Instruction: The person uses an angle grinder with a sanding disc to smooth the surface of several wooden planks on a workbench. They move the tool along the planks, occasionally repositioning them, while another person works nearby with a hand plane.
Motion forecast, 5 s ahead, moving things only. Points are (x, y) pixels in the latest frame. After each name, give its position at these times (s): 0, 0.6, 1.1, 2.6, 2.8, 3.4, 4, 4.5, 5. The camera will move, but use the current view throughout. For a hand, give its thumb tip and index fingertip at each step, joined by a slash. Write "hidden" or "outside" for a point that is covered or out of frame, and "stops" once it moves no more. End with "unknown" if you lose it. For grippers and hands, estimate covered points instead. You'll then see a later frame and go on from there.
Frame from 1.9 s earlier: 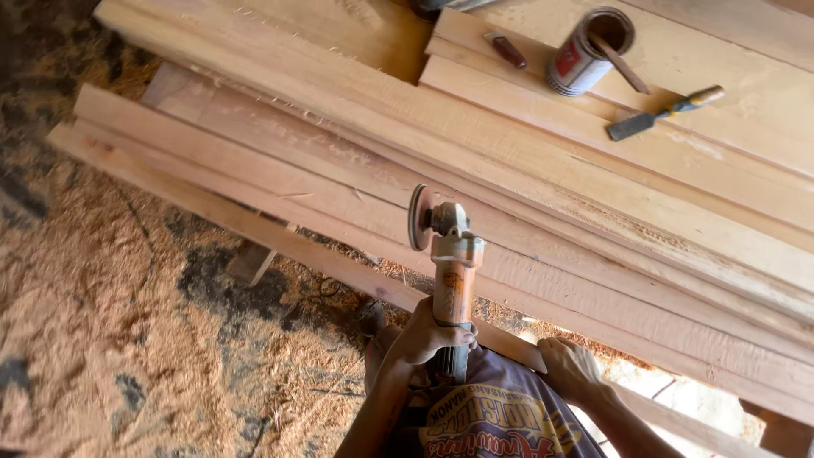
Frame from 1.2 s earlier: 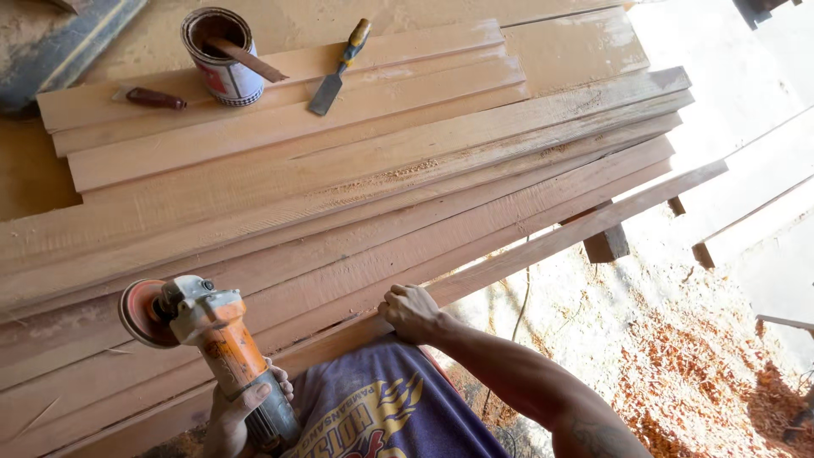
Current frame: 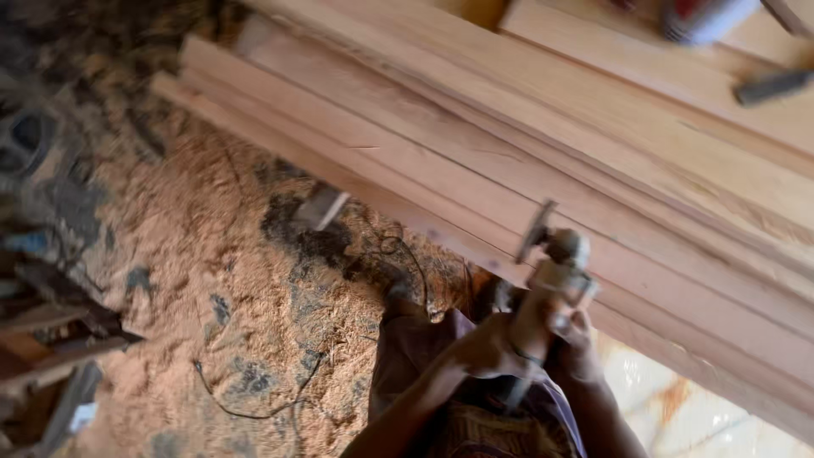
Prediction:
orange and black angle grinder with sanding disc: (544, 303) (429, 301) (388, 250) (159, 154) (166, 152) (200, 166) (331, 248) (231, 168) (156, 132)
long narrow wooden plank: (496, 263) (448, 218) (448, 218) (365, 202) (359, 199) (351, 201) (398, 217) (373, 217) (352, 202)
left hand: (537, 368)/(539, 342) (378, 379)/(396, 327) (332, 333)/(367, 291) (231, 147)/(236, 119) (229, 147)/(235, 119) (216, 142)/(229, 122) (210, 130)/(220, 116) (218, 130)/(222, 116) (218, 134)/(226, 117)
right hand: (551, 327)/(535, 293) (430, 299)/(433, 274) (384, 243)/(392, 225) (157, 157)/(186, 134) (161, 155)/(196, 134) (193, 170)/(227, 151) (321, 239)/(358, 249) (231, 176)/(252, 154) (150, 139)/(183, 118)

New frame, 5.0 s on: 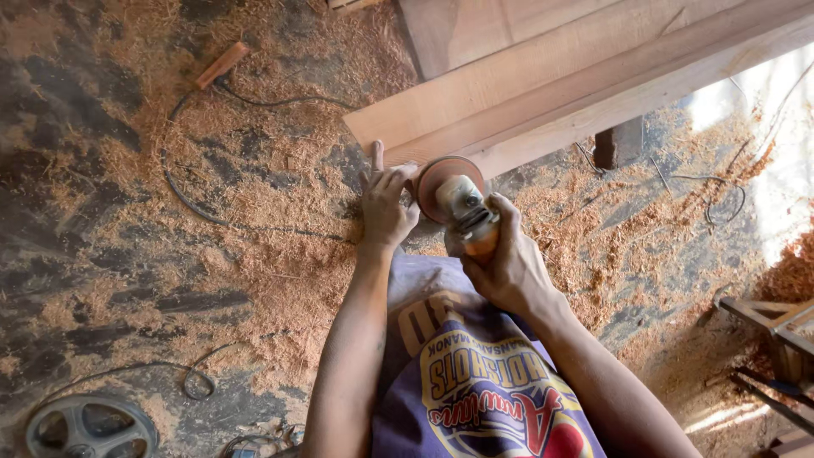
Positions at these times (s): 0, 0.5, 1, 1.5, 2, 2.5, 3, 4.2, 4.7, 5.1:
orange and black angle grinder with sanding disc: (478, 239) (573, 216) (736, 149) (555, 191) (521, 215) (713, 137) outside outside outside (713, 117)
long narrow wooden plank: (661, 92) (677, 87) (704, 74) (668, 89) (692, 78) (788, 38) (774, 39) (770, 43) (745, 47) (801, 22)
left hand: (413, 195)/(415, 169) (415, 190)/(412, 169) (414, 192)/(397, 179) (407, 197)/(407, 173) (421, 189)/(416, 165) (493, 183)/(472, 154) (533, 146)/(522, 124) (581, 134)/(568, 100) (583, 127)/(577, 96) (579, 141)/(573, 67)
right hand: (466, 254)/(497, 194) (551, 222)/(596, 172) (713, 149)/(784, 118) (535, 205)/(580, 151) (509, 234)/(540, 175) (687, 149)/(746, 95) outside outside outside (712, 140)/(739, 77)

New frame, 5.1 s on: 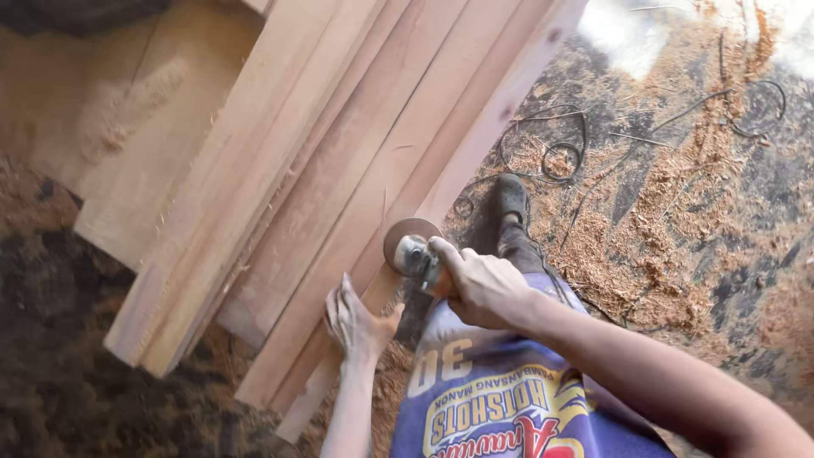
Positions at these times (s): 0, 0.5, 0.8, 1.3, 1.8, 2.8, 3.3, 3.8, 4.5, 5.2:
orange and black angle grinder with sanding disc: (438, 275) (612, 55) outside (601, 32) (605, 32) outside (622, 34) outside outside outside
long narrow wooden plank: (496, 114) (505, 97) (537, 50) (500, 109) (504, 112) (563, 27) (568, 10) outside outside outside
left hand: (399, 302)/(345, 272) (465, 195)/(427, 179) (457, 195)/(428, 183) (458, 196)/(432, 181) (469, 189)/(437, 172) (504, 135)/(475, 120) (508, 123)/(480, 108) (555, 68)/(511, 55) (572, 21)/(528, 21) (583, 25)/outside
right hand: (453, 287)/(439, 231) (613, 86)/(624, 14) outside (610, 58)/outside (612, 56)/outside outside (639, 53)/outside outside outside outside

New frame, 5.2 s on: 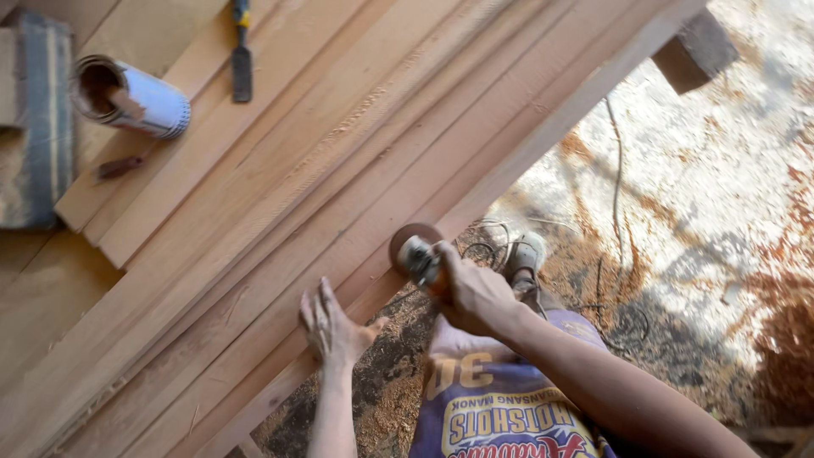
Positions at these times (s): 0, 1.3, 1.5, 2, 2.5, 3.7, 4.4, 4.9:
orange and black angle grinder with sanding disc: (439, 280) outside (701, 43) (639, 108) outside (738, 30) outside (704, 46)
long narrow wooden plank: (382, 295) (479, 205) (469, 216) (469, 218) (518, 178) (513, 170) (511, 183) (511, 179)
left hand: (387, 319)/(322, 276) (488, 209)/(459, 199) (489, 210)/(460, 199) (491, 210)/(459, 196) (561, 158)/(527, 142) (553, 149)/(526, 133) (544, 165)/(520, 145) (549, 155)/(524, 137)
right hand: (441, 293)/(445, 243) outside (684, 69)/(716, 9) (646, 121)/(640, 77) outside (744, 45)/outside outside (720, 74)/(707, 13)

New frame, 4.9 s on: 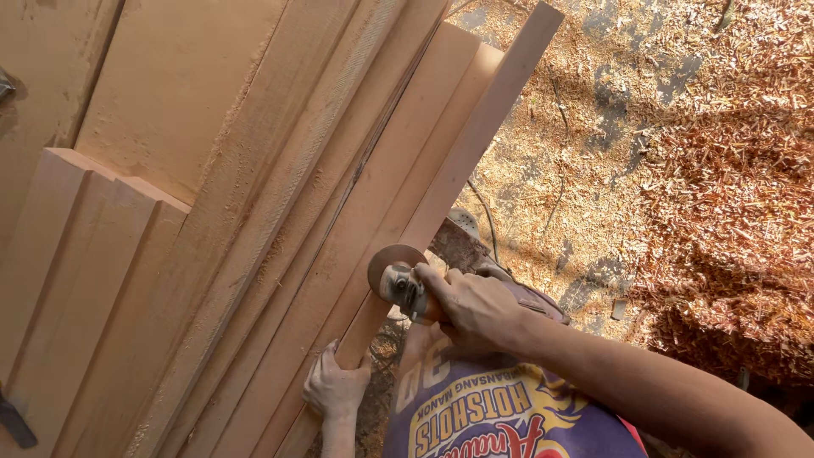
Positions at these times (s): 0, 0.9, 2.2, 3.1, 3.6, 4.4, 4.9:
orange and black angle grinder with sanding disc: (426, 300) (585, 169) (234, 317) (93, 256) (95, 251) (52, 278) (52, 278)
long narrow wooden plank: (356, 341) (343, 358) (343, 358) (343, 358) (343, 358) (343, 358) (309, 385)
left hand: (363, 350)/(334, 342) (472, 314)/(442, 280) (311, 332)/(302, 326) (172, 280)/(154, 286) (175, 271)/(140, 282) (166, 315)/(107, 328) (361, 337)/(319, 332)
right hand: (447, 323)/(422, 266) (571, 148)/(615, 121) (381, 230)/(369, 211) (349, 201)/(343, 175) (354, 211)/(350, 186) (418, 250)/(418, 223) (428, 297)/(423, 275)

